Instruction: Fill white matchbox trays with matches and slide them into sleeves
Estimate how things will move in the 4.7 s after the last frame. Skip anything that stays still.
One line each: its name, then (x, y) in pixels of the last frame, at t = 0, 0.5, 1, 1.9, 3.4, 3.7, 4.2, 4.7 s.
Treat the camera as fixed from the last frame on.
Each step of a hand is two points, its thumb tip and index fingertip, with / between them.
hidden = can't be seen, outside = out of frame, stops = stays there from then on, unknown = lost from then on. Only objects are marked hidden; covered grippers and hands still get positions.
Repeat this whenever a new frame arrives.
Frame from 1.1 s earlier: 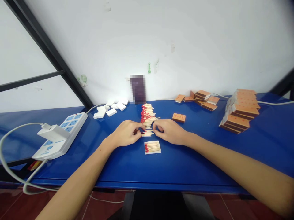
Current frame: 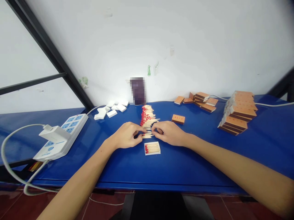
left hand: (139, 136)/(148, 134) (140, 134)/(146, 131) (139, 133)/(146, 130) (138, 137)/(135, 136) (139, 137)/(136, 137) stops
right hand: (154, 133)/(155, 135) (155, 131)/(151, 132) (155, 131)/(150, 131) (154, 134)/(157, 135) stops

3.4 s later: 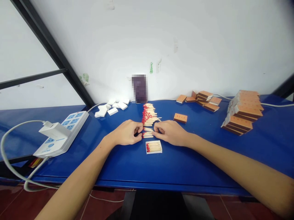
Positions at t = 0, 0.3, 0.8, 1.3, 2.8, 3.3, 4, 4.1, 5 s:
left hand: (140, 136)/(137, 135) (141, 135)/(138, 135) (143, 134)/(139, 135) (141, 132)/(139, 135) (146, 129)/(141, 130) (143, 126)/(142, 127) (144, 127)/(143, 127) (145, 127)/(143, 127) (145, 135)/(145, 133)
right hand: (153, 133)/(160, 135) (153, 133)/(160, 135) (153, 134)/(159, 135) (154, 132)/(159, 134) (153, 130)/(159, 132) (153, 129)/(159, 132) (153, 128)/(158, 131) (153, 129)/(158, 132) (152, 133)/(151, 133)

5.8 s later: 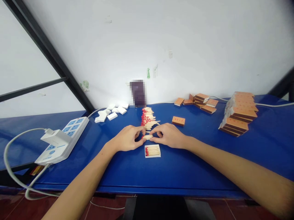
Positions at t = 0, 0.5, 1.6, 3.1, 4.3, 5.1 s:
small bunch of red-tipped matches: (148, 137) (148, 136) (150, 135) (151, 136) (150, 136) (152, 147)
left hand: (145, 140)/(144, 138) (146, 138)/(144, 138) (149, 136)/(145, 136) (147, 137)/(145, 138) (148, 139)/(145, 138) (148, 151)/(146, 149)
right hand: (150, 140)/(151, 137) (152, 137)/(152, 138) (153, 135)/(155, 136) (155, 137)/(156, 138) (155, 136)/(156, 136) (158, 152)/(160, 149)

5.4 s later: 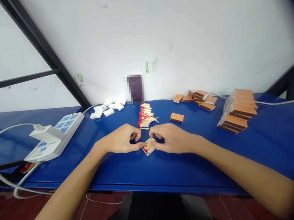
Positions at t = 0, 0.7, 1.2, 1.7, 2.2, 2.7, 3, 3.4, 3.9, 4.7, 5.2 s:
small bunch of red-tipped matches: hidden hidden hidden (144, 128) (146, 131) (146, 134) stops
left hand: (143, 145)/(134, 144) (150, 145)/(139, 145) (149, 144)/(137, 145) (137, 130)/(139, 129) (141, 130)/(144, 128) (139, 126)/(139, 125) (139, 127)/(139, 126) (139, 128)/(140, 126) (140, 130)/(142, 129) (142, 131)/(144, 130) (144, 133)/(144, 134)
right hand: (154, 144)/(155, 141) (154, 139)/(153, 143) (153, 141)/(155, 141) (154, 131)/(146, 130) (150, 133)/(150, 134) (154, 133)/(152, 135) (152, 133)/(150, 135) (153, 135)/(152, 136) (153, 133)/(149, 131) (153, 134)/(153, 136) (153, 135)/(153, 136)

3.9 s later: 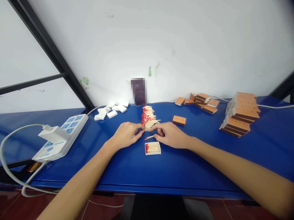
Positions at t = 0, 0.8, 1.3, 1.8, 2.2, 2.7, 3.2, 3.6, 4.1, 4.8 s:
left hand: (143, 132)/(144, 131) (144, 133)/(147, 132) (147, 135)/(146, 136) (149, 133)/(147, 135) (146, 131)/(143, 131) (143, 133)/(144, 134) (143, 134)/(144, 137) (143, 135)/(144, 137) (147, 135)/(146, 137) (141, 134)/(144, 135)
right hand: (156, 136)/(152, 133) (156, 136)/(156, 138) (156, 137)/(156, 138) (155, 137)/(152, 135) (155, 136)/(152, 136) (154, 137)/(153, 137) (154, 137)/(149, 133) (154, 137)/(151, 134) (154, 136)/(149, 133) (155, 134)/(154, 135)

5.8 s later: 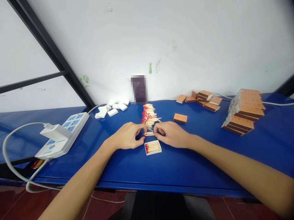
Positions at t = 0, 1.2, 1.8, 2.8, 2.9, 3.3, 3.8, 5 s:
small bunch of red-tipped matches: (149, 133) (150, 134) (151, 134) (151, 133) (151, 133) (151, 133) (151, 142) hidden
left hand: (143, 139)/(146, 135) (148, 135)/(146, 137) (149, 135)/(147, 135) (149, 134)/(147, 136) (150, 134)/(147, 135) (150, 134)/(146, 136) (146, 143)/(143, 144) (150, 126)/(148, 128)
right hand: (157, 135)/(158, 136) (154, 135)/(154, 136) (155, 134)/(154, 136) (156, 134)/(158, 133) (156, 134)/(158, 134) (156, 134)/(158, 134) (157, 142)/(159, 145) (154, 136)/(150, 130)

